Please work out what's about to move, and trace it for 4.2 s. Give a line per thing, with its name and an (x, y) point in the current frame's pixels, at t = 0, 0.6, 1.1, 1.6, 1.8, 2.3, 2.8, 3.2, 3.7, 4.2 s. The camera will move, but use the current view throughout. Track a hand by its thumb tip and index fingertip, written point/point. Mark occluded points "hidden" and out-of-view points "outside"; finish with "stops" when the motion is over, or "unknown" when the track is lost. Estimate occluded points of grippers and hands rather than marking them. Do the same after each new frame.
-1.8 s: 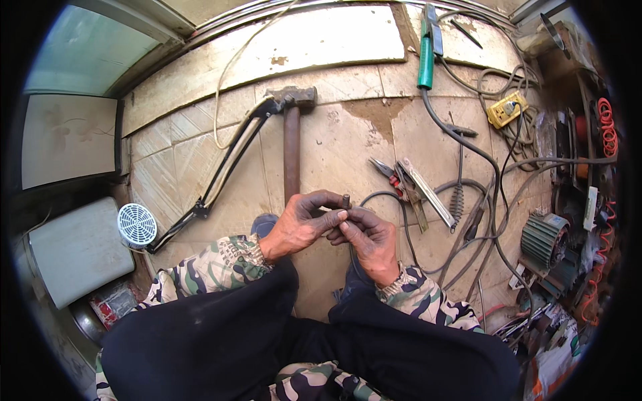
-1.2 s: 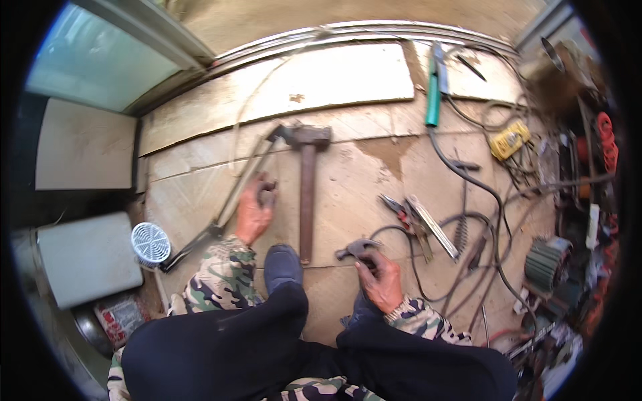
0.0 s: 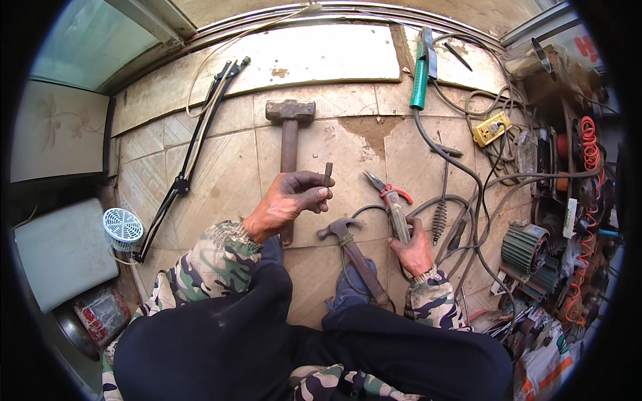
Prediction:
small metal bolt: (328, 174) (340, 187) (344, 195) (338, 189) (349, 199) (353, 204) (353, 209) stops
metal welding ground clamp: (398, 216) (399, 232) (385, 264) (370, 224) (367, 225) (362, 228) stops
left hand: (326, 191)/(330, 186) (335, 205)/(340, 199) (341, 211)/(343, 205) (328, 206)/(329, 195) (336, 215)/(336, 204) (338, 221)/(336, 210) (337, 225)/(336, 215) (337, 222)/(335, 213) stops
right hand: (391, 238)/(408, 218) (391, 253)/(407, 240) (386, 284)/(401, 256) (372, 248)/(382, 234) (371, 247)/(382, 232) (369, 248)/(380, 233) (368, 247)/(380, 230) (363, 245)/(380, 229) (364, 250)/(377, 227) (364, 248)/(379, 222)

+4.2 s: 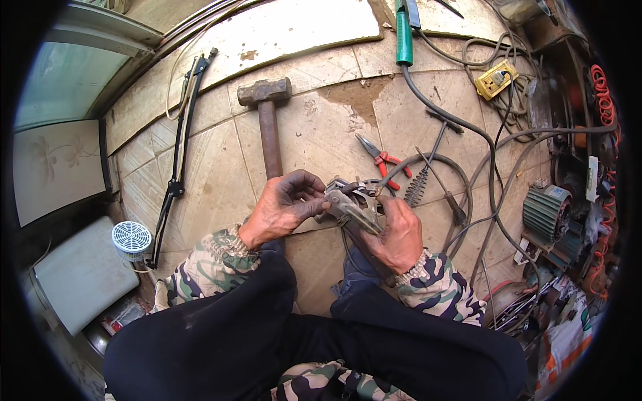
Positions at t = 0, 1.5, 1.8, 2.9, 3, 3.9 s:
small metal bolt: (341, 189) (332, 198) (336, 200) (354, 210) (357, 206) (384, 131)
metal welding ground clamp: (354, 209) (357, 206) (364, 206) (378, 207) (379, 204) (390, 155)
left hand: (328, 206)/(324, 190) (319, 207)/(324, 211) (320, 211)/(323, 215) (338, 220)/(335, 216) (340, 217)/(333, 213) (359, 211)/(364, 142)
right hand: (366, 228)/(379, 198) (369, 224)/(380, 203) (374, 223)/(382, 199) (370, 214)/(384, 192) (366, 213)/(383, 192) (362, 171)/(375, 152)

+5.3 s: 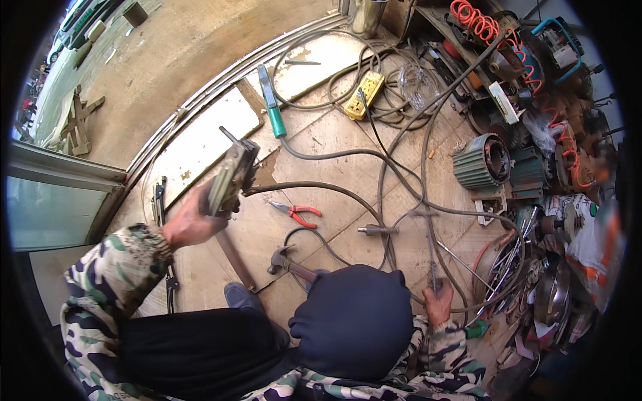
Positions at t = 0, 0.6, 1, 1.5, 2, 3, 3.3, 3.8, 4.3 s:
small metal bolt: (232, 137) (235, 183) (251, 190) (268, 207) (253, 196) (254, 169) (245, 185) (242, 177) (248, 185)
metal welding ground clamp: (231, 180) (254, 196) (265, 204) (280, 216) (268, 205) (265, 188) (258, 198) (254, 193) (252, 199)
green-handled electrode holder: (272, 102) (272, 102) (272, 102) (275, 97) outside (272, 175) (267, 249) (267, 250) (256, 244)
left hand: (229, 218)/(238, 188) (273, 208)/(261, 202) (276, 215)/(262, 206) (281, 229)/(267, 214) (278, 211)/(260, 205) (266, 197)/(260, 186) (263, 212)/(263, 201) (268, 202)/(263, 198) (263, 205)/(256, 205)
right hand: (425, 288)/(430, 285) (403, 312)/(413, 299) (331, 160)/(345, 147) (279, 113)/(289, 113) (326, 10)/(337, 25) (305, 220)/(323, 208) (296, 276)/(294, 261) (294, 287)/(298, 264) (286, 280)/(287, 258)

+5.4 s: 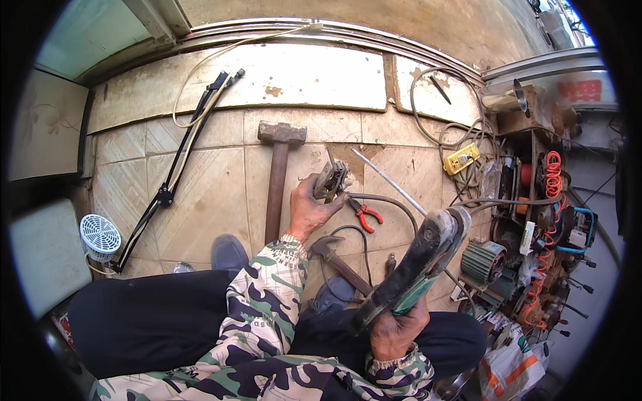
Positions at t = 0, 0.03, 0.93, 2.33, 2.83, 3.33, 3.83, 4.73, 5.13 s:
small metal bolt: (331, 158) (332, 158) hidden (313, 128) (315, 129) (322, 130) stops
metal welding ground clamp: (330, 181) (331, 180) (334, 174) (313, 153) (314, 152) (319, 154) stops
green-handled electrode holder: (415, 271) (417, 272) (441, 283) (392, 248) (377, 247) (367, 243) (364, 242) stops
left hand: (338, 194)/(328, 182) (340, 194)/(329, 181) (314, 184)/(319, 168) (299, 171)/(296, 162) (295, 174)/(294, 156) (299, 173)/(298, 157) stops
right hand: (384, 295)/(397, 279) (384, 296)/(396, 281) (401, 295)/(409, 296) (372, 277)/(380, 267) (351, 275)/(371, 271) (344, 274)/(362, 269) (337, 271)/(361, 268) stops

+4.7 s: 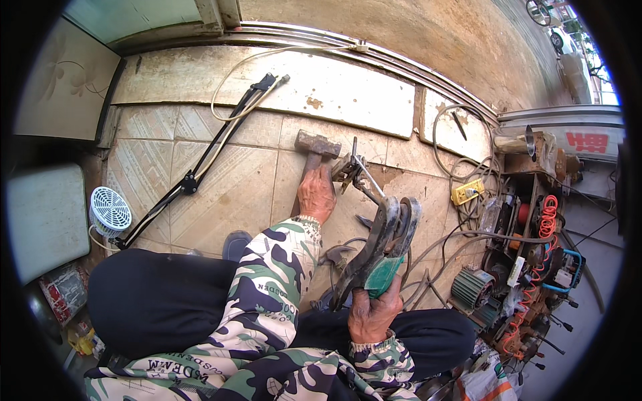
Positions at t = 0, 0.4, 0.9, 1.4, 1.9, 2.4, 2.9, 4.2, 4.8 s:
small metal bolt: (354, 147) (354, 147) (353, 146) (351, 153) (366, 171) (350, 164) (334, 157) hidden hidden
metal welding ground clamp: (346, 170) (347, 170) (347, 168) (359, 178) (362, 195) (356, 205) (345, 183) (354, 205) (358, 198)
green-handled electrode holder: (383, 252) (382, 252) (407, 262) (529, 316) (514, 319) (455, 306) (463, 306) (409, 249) (424, 258)
left hand: (324, 184)/(327, 170) (326, 180)/(328, 172) (325, 181)/(326, 170) (360, 205)/(348, 195) (360, 218)/(353, 216) (366, 230)/(363, 224) (360, 202)/(354, 203) (367, 231)/(365, 226) (365, 224)/(361, 220)
right hand: (358, 276)/(376, 273) (356, 278)/(376, 272) (375, 281)/(390, 273) (508, 304)/(516, 301) (487, 311)/(490, 304) (423, 309)/(426, 309) (429, 304)/(432, 304) (387, 271)/(397, 266) (394, 278)/(407, 270)

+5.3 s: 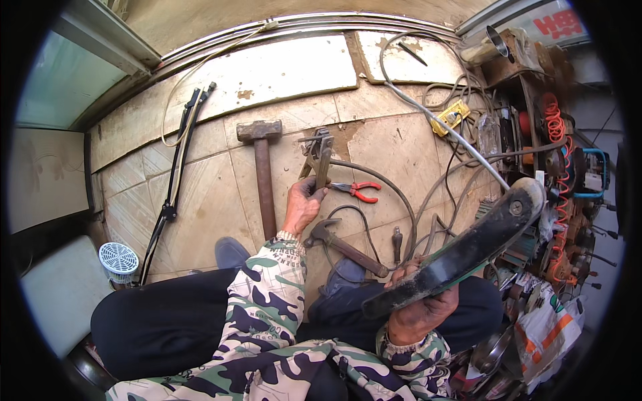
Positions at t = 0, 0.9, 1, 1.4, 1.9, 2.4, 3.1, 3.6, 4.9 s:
small metal bolt: (309, 138) (307, 132) (296, 130) (266, 120) (272, 119) hidden hidden hidden hidden
metal welding ground clamp: (320, 160) (308, 159) (297, 158) (267, 144) (270, 145) (267, 146) (267, 142) (275, 145) (337, 161)
green-handled electrode holder: (463, 255) (469, 276) (469, 273) (462, 268) (442, 249) (461, 269) (466, 271) (466, 269) (479, 278)
sledgehammer: (263, 169) (263, 169) (263, 169) (263, 169) (263, 169) (263, 169) (256, 180) (277, 182) (361, 193)
left hand: (325, 190)/(327, 183) (297, 185)/(296, 178) (289, 185)/(290, 176) (256, 169)/(260, 157) (269, 167)/(265, 161) (262, 177)/(255, 164) (256, 158)/(245, 119) (270, 162)/(241, 138) (340, 169)/(306, 158)
right hand: (407, 269)/(424, 261) (414, 280)/(420, 280) (411, 279)/(423, 276) (398, 278)/(412, 273) (384, 270)/(399, 264) (397, 281)/(412, 270) (406, 288)/(423, 275) (403, 283)/(420, 275) (413, 284)/(445, 275)

